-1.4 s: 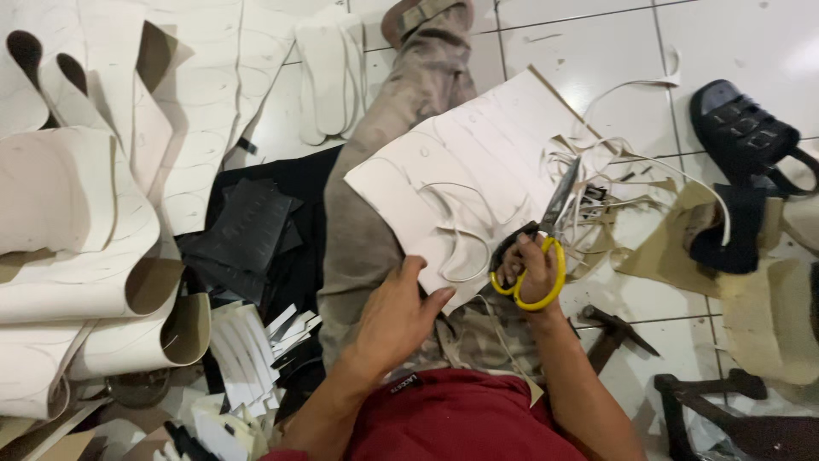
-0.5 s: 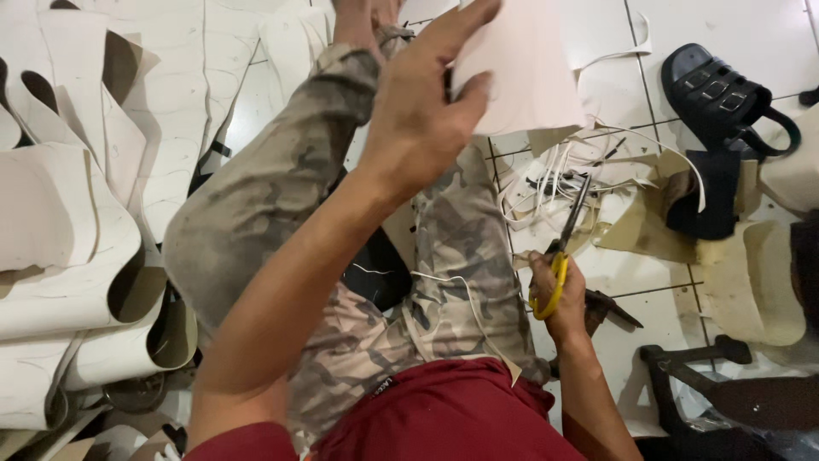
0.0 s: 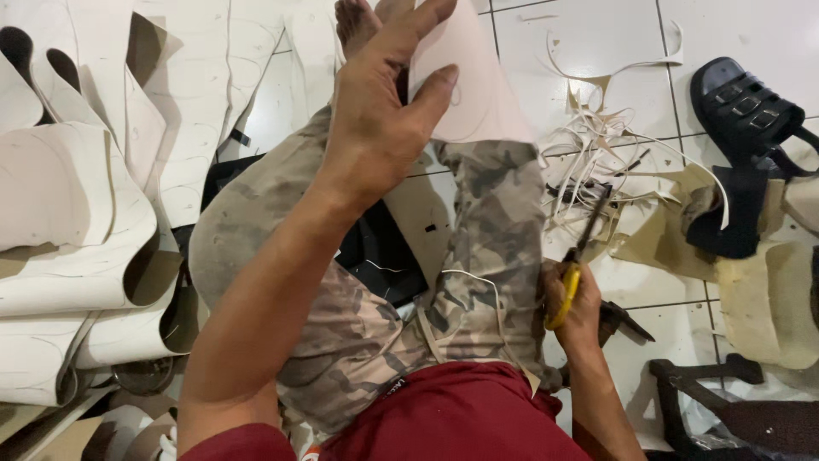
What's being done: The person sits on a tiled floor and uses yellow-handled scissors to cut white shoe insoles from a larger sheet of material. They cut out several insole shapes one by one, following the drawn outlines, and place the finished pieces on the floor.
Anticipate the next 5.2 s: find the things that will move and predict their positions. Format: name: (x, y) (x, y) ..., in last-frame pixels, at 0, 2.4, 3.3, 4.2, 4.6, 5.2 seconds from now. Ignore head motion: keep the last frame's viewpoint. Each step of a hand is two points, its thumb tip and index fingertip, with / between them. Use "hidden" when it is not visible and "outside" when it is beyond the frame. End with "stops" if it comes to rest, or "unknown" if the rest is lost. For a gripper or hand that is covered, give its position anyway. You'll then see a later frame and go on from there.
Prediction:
yellow-handled scissors: (575, 262) (732, 339) (529, 378) (529, 363) (520, 335) (509, 321)
white sheet with drawn insole outlines: (467, 77) (535, 227) (527, 182) (534, 200) (529, 204) (520, 208)
left hand: (452, 78)/(451, 7) (437, 295)/(438, 251) (459, 239)/(458, 199) (482, 276)/(472, 229) (477, 286)/(467, 239) (449, 250)/(440, 206)
right hand: (554, 281)/(558, 290) (768, 270)/(764, 280) (518, 400)/(511, 402) (514, 362)/(520, 399) (508, 344)/(497, 366) (505, 334)/(514, 374)

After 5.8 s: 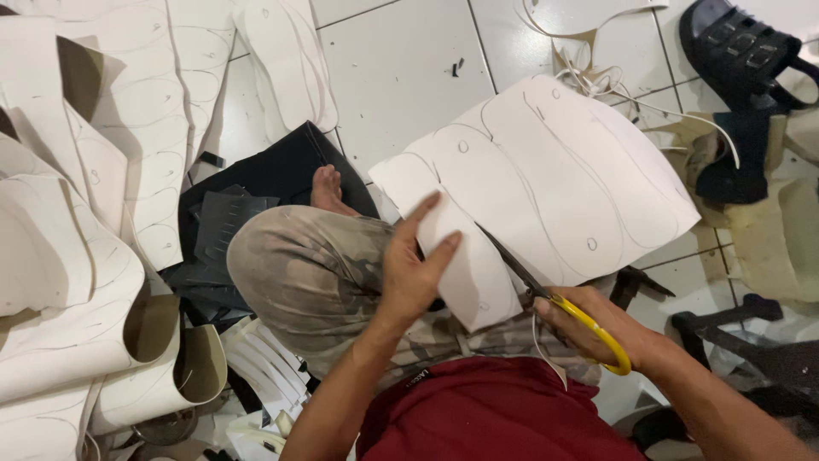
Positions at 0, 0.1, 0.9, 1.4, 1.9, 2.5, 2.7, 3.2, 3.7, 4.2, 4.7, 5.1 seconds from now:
yellow-handled scissors: (548, 297) (542, 293) (518, 279) (505, 270) (474, 241) (459, 252) (450, 286) (457, 297) (466, 298) (470, 286) (478, 285) (465, 294)
white sheet with drawn insole outlines: (535, 192) (537, 192) (540, 196) (557, 194) (541, 188) stops
white insole piece: hidden hidden hidden (453, 271) (442, 285) (348, 223) (300, 203) (302, 203) (300, 196) (323, 204) (324, 202) (314, 211)
left hand: (463, 248)/(436, 200) (459, 242)/(429, 191) (447, 251)/(418, 199) (452, 267)/(427, 213) (437, 280)/(420, 229) (397, 266)/(371, 226) (365, 246)/(323, 202) (376, 247)/(334, 208) (373, 249)/(331, 208) (398, 264)/(360, 218) (393, 268)/(359, 220) (360, 249)/(321, 199)
right hand: (541, 309)/(565, 342) (537, 310)/(560, 341) (502, 283)/(514, 306) (485, 270)/(489, 299) (471, 247)/(463, 277) (439, 271)/(440, 283) (445, 314)/(428, 288) (450, 319)/(456, 324) (454, 312)/(459, 317) (461, 297)/(444, 299) (470, 295)/(465, 304) (451, 313)/(468, 315)

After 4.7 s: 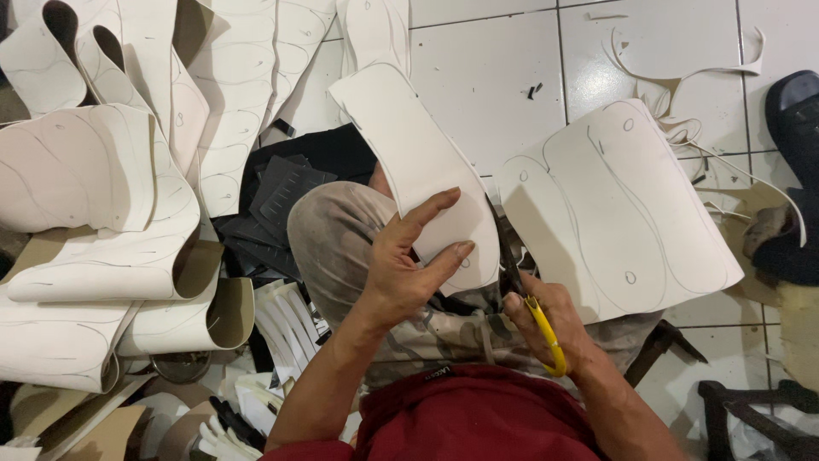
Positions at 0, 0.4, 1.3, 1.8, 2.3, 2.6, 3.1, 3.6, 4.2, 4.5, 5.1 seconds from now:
yellow-handled scissors: (526, 296) (513, 301) (518, 295) (525, 293) (526, 310) (529, 306) (526, 303) (527, 281) (525, 265) (530, 270) (535, 278)
white insole piece: (422, 177) (410, 183) (435, 205) (453, 216) (463, 250) (468, 255) (468, 254) (486, 278) (488, 281) (484, 276) (461, 287)
left hand: (469, 253)/(451, 199) (442, 229)/(421, 173) (461, 253)/(448, 192) (478, 267)/(468, 203) (462, 232)/(441, 172) (471, 240)/(452, 177) (480, 245)/(462, 180) (494, 265)/(484, 200) (486, 258)/(479, 210) (482, 262)/(478, 212) (469, 272)/(477, 231)
right hand: (516, 304)/(507, 312) (496, 315)/(511, 323) (504, 316)/(504, 311) (509, 298)/(500, 298) (500, 325)/(481, 294) (502, 314)/(491, 297) (489, 316)/(486, 308) (489, 311)/(486, 286) (512, 294)/(502, 251) (522, 284)/(501, 284) (520, 295)/(527, 299)

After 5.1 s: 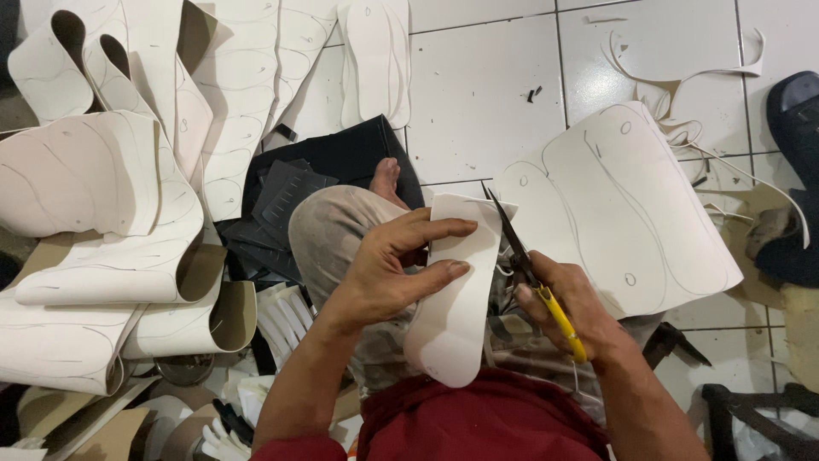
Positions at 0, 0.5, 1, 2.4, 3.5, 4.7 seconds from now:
yellow-handled scissors: (534, 279) (541, 285) (518, 262) (528, 272) (508, 270) (535, 275)
white insole piece: (458, 288) (434, 294) (426, 254) (392, 249) (426, 176) (413, 161)
left hand: (465, 273)/(473, 233) (449, 276)/(463, 240) (427, 222)/(478, 214) (474, 225)/(483, 278) (465, 218)/(439, 198) (467, 233)/(445, 186)
right hand: (519, 296)/(526, 301) (528, 305)/(545, 309) (501, 276)/(496, 290) (518, 286)/(509, 302) (501, 281)/(487, 295) (520, 286)/(517, 295)

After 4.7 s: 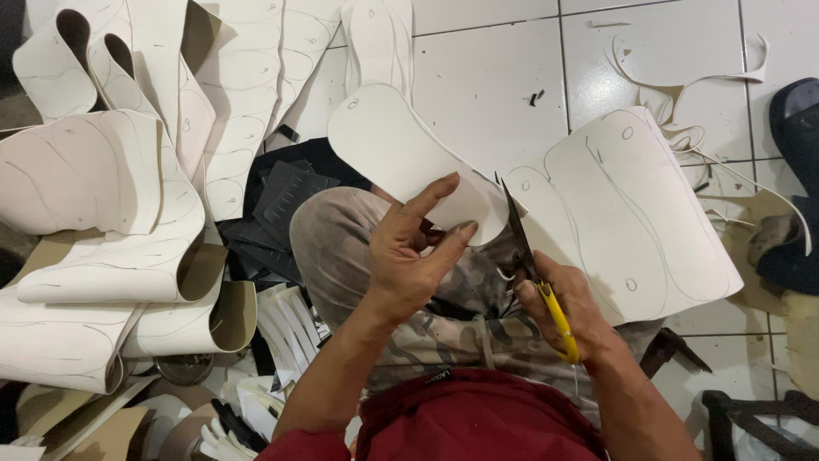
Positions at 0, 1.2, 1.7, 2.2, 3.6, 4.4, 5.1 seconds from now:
yellow-handled scissors: (536, 279) (521, 286) (525, 282) (525, 277) (542, 331) (539, 267) (534, 268)
white insole piece: (416, 164) (415, 137) (433, 158) (451, 163) (479, 215) (489, 231) (487, 252)
left hand: (468, 236)/(447, 190) (457, 228)/(439, 165) (464, 236)/(450, 176) (454, 222)/(439, 162) (475, 231)/(462, 177) (485, 251)/(483, 194) (488, 241)/(477, 188)
right hand: (521, 289)/(518, 299) (504, 304)/(505, 302) (510, 295)/(510, 303) (502, 298)/(487, 270) (505, 315)/(500, 272) (525, 275)/(511, 286) (516, 285)/(507, 257)

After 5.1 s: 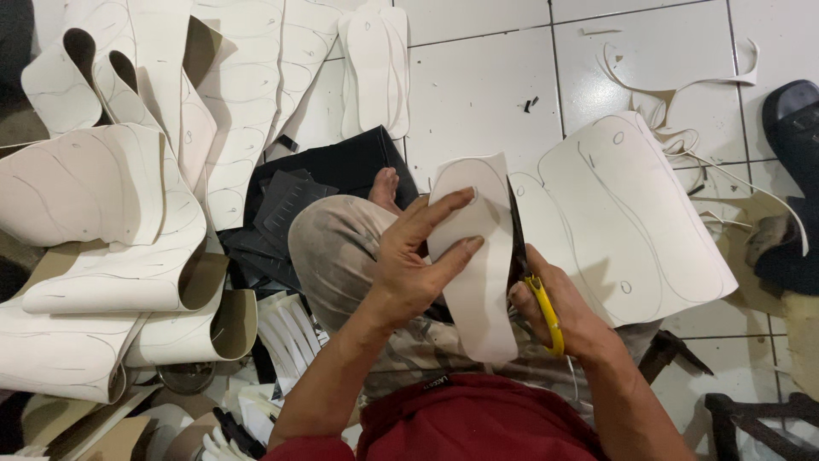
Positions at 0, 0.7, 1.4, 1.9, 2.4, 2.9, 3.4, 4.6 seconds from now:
yellow-handled scissors: (527, 271) (530, 269) (540, 270) (546, 280) (538, 259) (525, 256) (532, 253) (525, 252)
white insole piece: (476, 256) (470, 277) (452, 282) (430, 289) (416, 216) (405, 222) (393, 205) (392, 161)
left hand: (478, 246)/(465, 194) (480, 267)/(480, 216) (464, 270)/(478, 223) (449, 274)/(471, 231) (449, 240)/(463, 201) (480, 224)/(484, 211) (474, 213)/(476, 197) (490, 208)/(479, 186)
right hand: (509, 288)/(501, 262) (515, 284)/(502, 278) (528, 285)/(526, 296) (537, 296)/(542, 305) (525, 273)/(516, 295) (515, 276)/(498, 278) (523, 264)/(509, 285) (512, 267)/(497, 275)

